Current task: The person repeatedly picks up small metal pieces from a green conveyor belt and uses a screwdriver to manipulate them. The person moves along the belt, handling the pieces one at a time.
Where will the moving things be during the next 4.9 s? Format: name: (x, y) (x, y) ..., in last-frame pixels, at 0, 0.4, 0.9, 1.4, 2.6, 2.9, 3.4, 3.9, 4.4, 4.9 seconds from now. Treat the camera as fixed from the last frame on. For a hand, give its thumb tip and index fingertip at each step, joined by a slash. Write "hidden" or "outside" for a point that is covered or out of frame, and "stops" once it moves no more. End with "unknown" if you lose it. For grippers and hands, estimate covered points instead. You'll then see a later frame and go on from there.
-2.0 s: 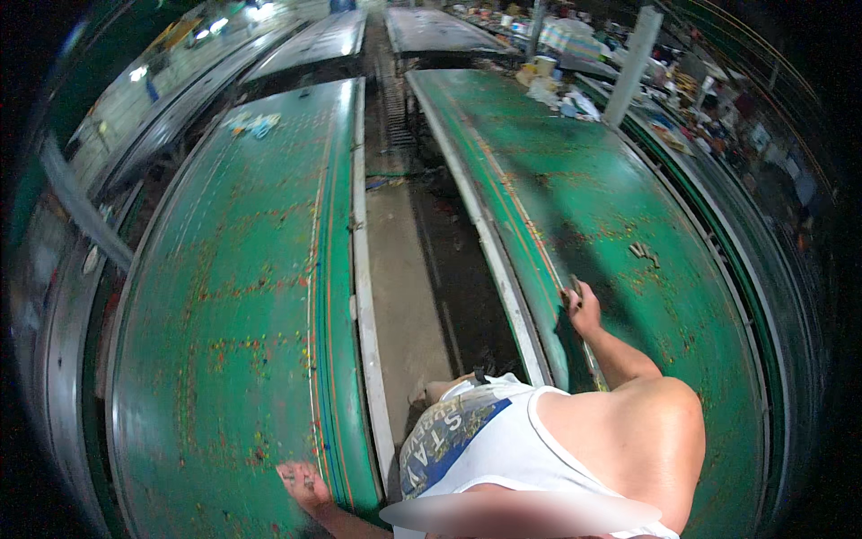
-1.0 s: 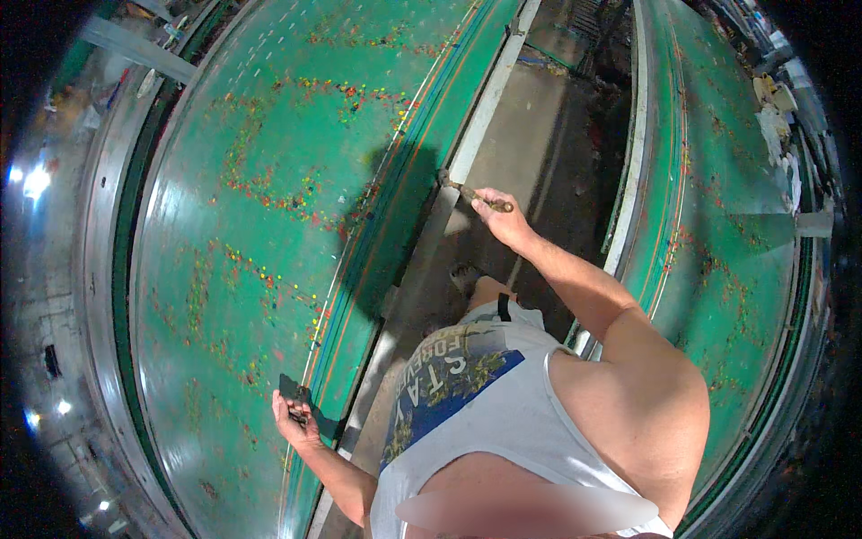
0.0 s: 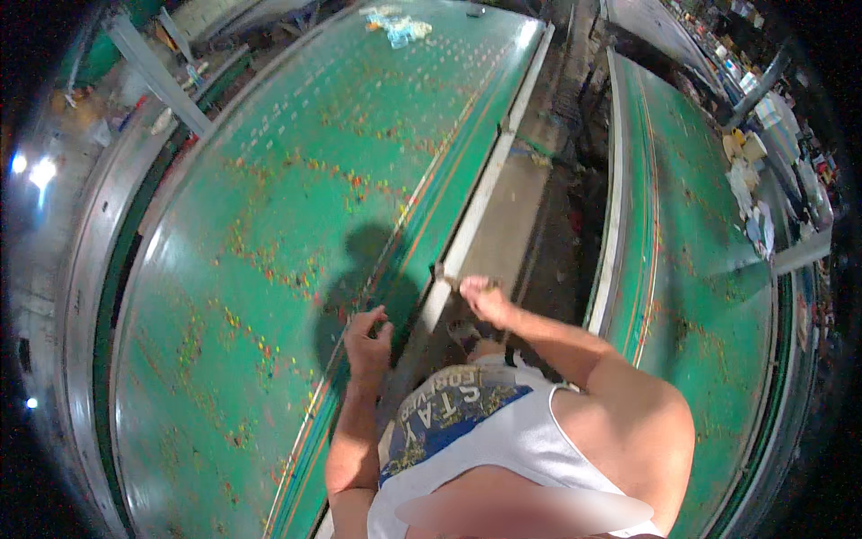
yellow-handled metal hand tool: (461, 284) (458, 296) (487, 290) (515, 255) (526, 151) (515, 155) (513, 161) (542, 149) (539, 148) (503, 133)
bunch of small metal pieces: (377, 327) (419, 287) (404, 287) (371, 306) (491, 144) (491, 145) (491, 145) (487, 107) (375, 165) (324, 173)
left hand: (386, 325)/(380, 308) (430, 291)/(426, 275) (421, 286)/(415, 278) (356, 293)/(352, 288) (500, 149)/(497, 138) (499, 149)/(496, 141) (499, 149)/(496, 141) (481, 96)/(479, 93) (355, 164)/(349, 162) (329, 166)/(325, 171)
right hand: (463, 283)/(461, 290) (460, 305)/(448, 288) (476, 291)/(472, 276) (506, 259)/(504, 257) (520, 153)/(516, 156) (520, 155)/(516, 156) (519, 170)/(511, 154) (531, 153)/(528, 135) (529, 152)/(519, 139) (502, 139)/(486, 130)

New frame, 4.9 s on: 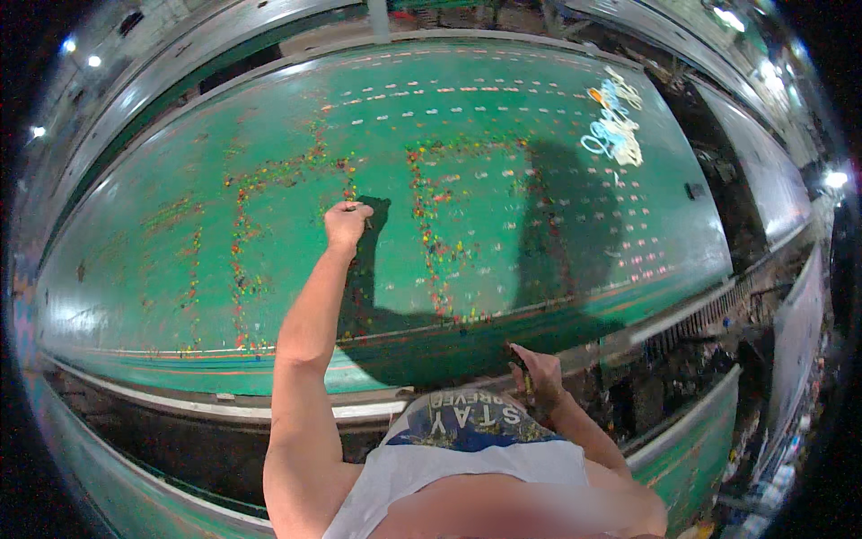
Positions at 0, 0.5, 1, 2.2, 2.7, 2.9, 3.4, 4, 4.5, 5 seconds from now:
yellow-handled metal hand tool: (521, 368) (529, 283) (531, 285) (627, 386) (737, 345) (741, 351) (725, 354) (740, 317) (747, 294) (765, 264)
bunch of small metal pieces: (353, 212) (381, 157) (388, 152) stops
left hand: (368, 207)/(361, 206) (391, 159)/(379, 156) (376, 210)/(349, 192) (364, 274)/(372, 259) (535, 294)/(535, 279) (558, 285)/(556, 272) (598, 274)/(596, 246) (604, 270)/(595, 247) (601, 273)/(591, 252) (620, 265)/(610, 253)
right hand: (515, 369)/(513, 347) (519, 312)/(516, 290) (519, 313)/(515, 291) (581, 370)/(595, 348) (693, 345)/(704, 330) (705, 351)/(715, 340) (692, 366)/(690, 353) (703, 334)/(703, 322) (709, 321)/(713, 301) (740, 276)/(742, 265)

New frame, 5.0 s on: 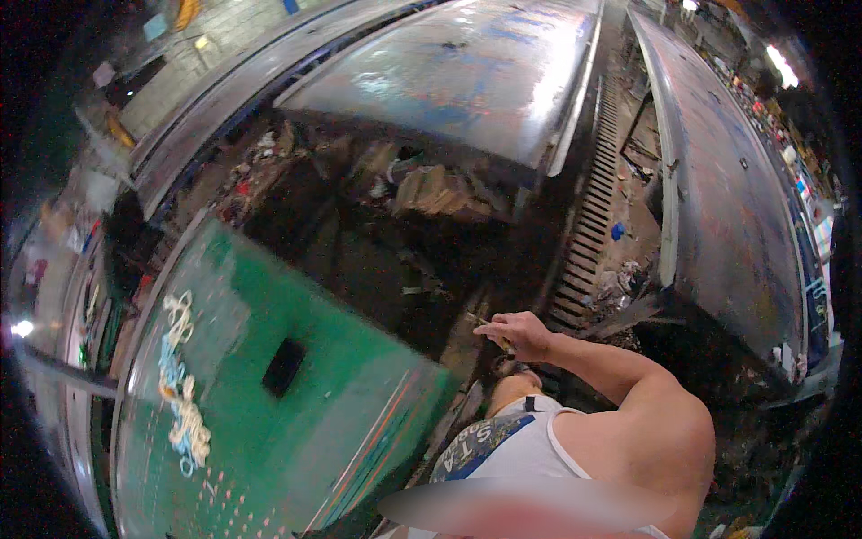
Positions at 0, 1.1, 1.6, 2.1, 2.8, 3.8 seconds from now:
yellow-handled metal hand tool: (494, 336) (547, 203) (425, 183) (327, 212) (214, 256) (190, 229)
black smartphone: (283, 367) (283, 367) (283, 367) (283, 367) (291, 387) (205, 172)
left hand: (289, 529)/(266, 535) (347, 404)/(326, 406) (297, 301)/(270, 300) (279, 86)/(254, 66) (309, 372)/(300, 411) (204, 182)/(213, 183)
right hand: (498, 341)/(479, 331) (562, 230)/(534, 209) (453, 195)/(426, 195) (376, 179)/(356, 185) (244, 270)/(227, 285) (256, 140)/(247, 140)

